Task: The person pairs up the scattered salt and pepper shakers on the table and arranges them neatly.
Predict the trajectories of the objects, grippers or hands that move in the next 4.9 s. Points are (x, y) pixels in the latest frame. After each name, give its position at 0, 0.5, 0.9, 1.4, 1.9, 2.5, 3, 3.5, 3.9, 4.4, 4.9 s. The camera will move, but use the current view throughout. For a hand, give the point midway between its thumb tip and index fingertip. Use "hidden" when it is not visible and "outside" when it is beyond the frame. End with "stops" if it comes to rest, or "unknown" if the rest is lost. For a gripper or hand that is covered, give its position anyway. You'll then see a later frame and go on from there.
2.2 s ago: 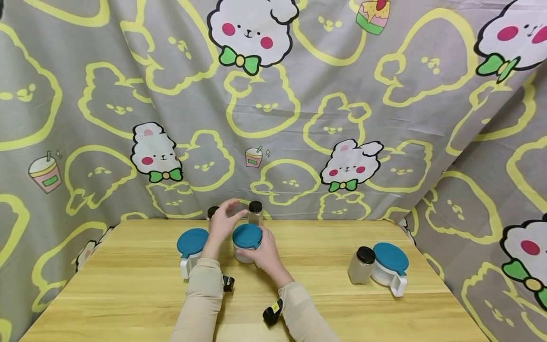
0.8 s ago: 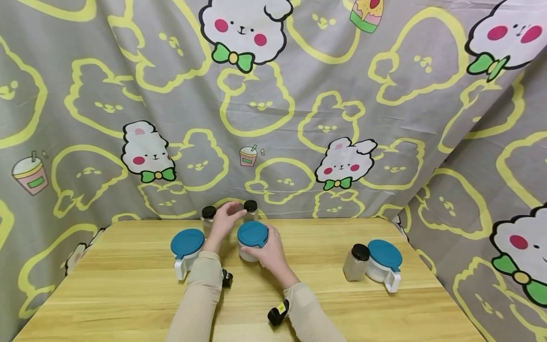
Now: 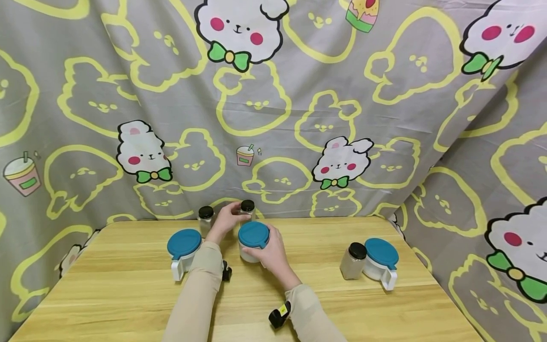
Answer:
white seasoning jar with blue lid: (254, 240) (257, 239) (260, 240) (265, 239) (273, 239) (285, 240) (291, 242) (296, 246) (299, 248) (303, 253) (306, 256)
glass shaker with black cap: (247, 212) (247, 212) (248, 213) (248, 216) (249, 218) (250, 219) (250, 221) (251, 224) (257, 229) (262, 236) (267, 240)
left hand: (246, 210) (248, 211) (249, 212) (249, 214) (252, 216) (250, 214) (250, 215) (251, 218) (256, 222) (262, 229) (269, 234)
right hand: (253, 236) (257, 235) (260, 235) (264, 235) (274, 235) (285, 237) (291, 239) (296, 242) (300, 245) (304, 250) (307, 253)

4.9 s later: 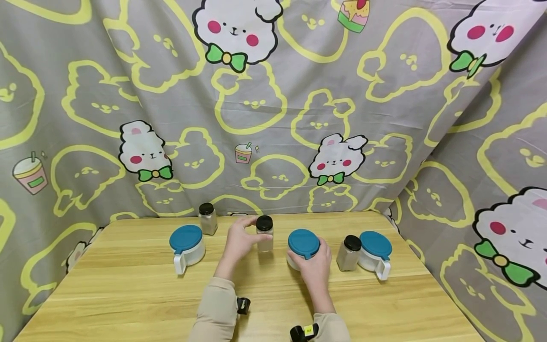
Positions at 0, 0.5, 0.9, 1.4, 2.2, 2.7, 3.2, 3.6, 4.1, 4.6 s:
glass shaker with black cap: (265, 234) (270, 237) (273, 240) (276, 243) (278, 248) (279, 250) stops
left hand: (267, 228) (271, 232) (273, 235) (277, 237) (280, 241) (282, 244) (283, 246) (285, 247) stops

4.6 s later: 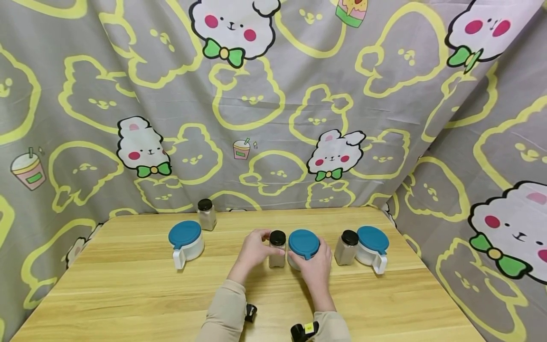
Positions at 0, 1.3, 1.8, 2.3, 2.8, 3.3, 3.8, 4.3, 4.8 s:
left hand: (281, 246) (279, 248) (279, 242) (273, 235) (259, 229) (246, 230) (232, 231) (219, 232) (201, 225)
right hand: (305, 247) (305, 247) (305, 241) (308, 234) (306, 231) (297, 231) (281, 234) (261, 241) (238, 249)

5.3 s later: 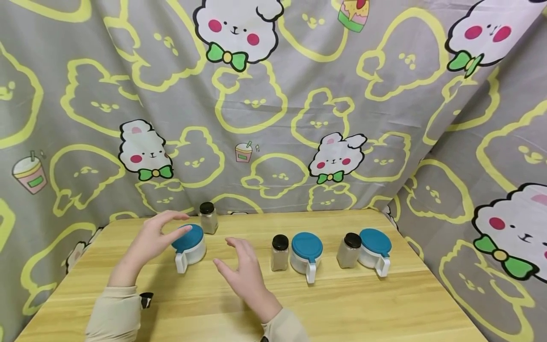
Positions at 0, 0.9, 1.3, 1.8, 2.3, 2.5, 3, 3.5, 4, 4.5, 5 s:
white seasoning jar with blue lid: (189, 244) (189, 244) (189, 244) (188, 244) (188, 245) (188, 245) (189, 244) (191, 245) (196, 244) (202, 243) (207, 243)
left hand: (188, 224) (168, 221) (162, 222) (159, 223) (159, 225) (161, 224) (168, 221) (172, 219) (179, 216) (191, 214) (203, 213)
right hand: (217, 250) (194, 244) (186, 242) (187, 241) (186, 241) (187, 241) (188, 242) (189, 243) (194, 242) (201, 240) (207, 240)

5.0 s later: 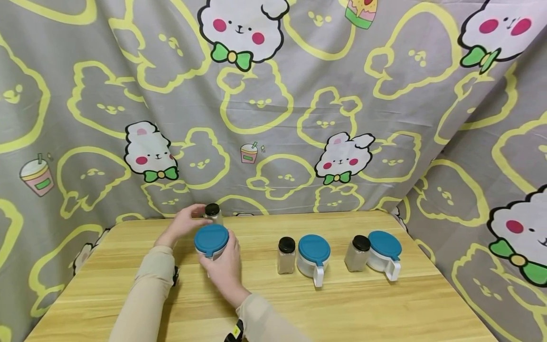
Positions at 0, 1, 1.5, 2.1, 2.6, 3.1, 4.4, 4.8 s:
white seasoning jar with blue lid: (212, 245) (222, 247) (225, 248) (230, 251) (233, 253) (236, 254) stops
glass shaker with black cap: (214, 216) (213, 217) (212, 219) (212, 223) (211, 227) (210, 229) (205, 244) (203, 248)
left hand: (208, 214) (214, 216) (214, 217) (214, 219) (212, 222) (211, 225) (204, 239) (202, 244)
right hand: (212, 242) (221, 244) (226, 245) (230, 248) (233, 251) (236, 253) stops

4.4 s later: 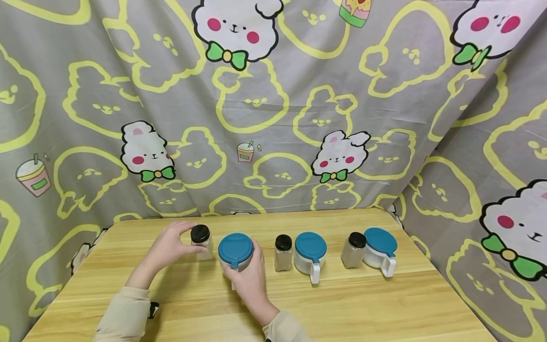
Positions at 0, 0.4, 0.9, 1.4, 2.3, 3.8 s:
glass shaker with black cap: (202, 242) (199, 247) (200, 249) (201, 254) (203, 258) (201, 261)
left hand: (201, 238) (199, 243) (200, 246) (201, 250) (203, 254) (203, 260)

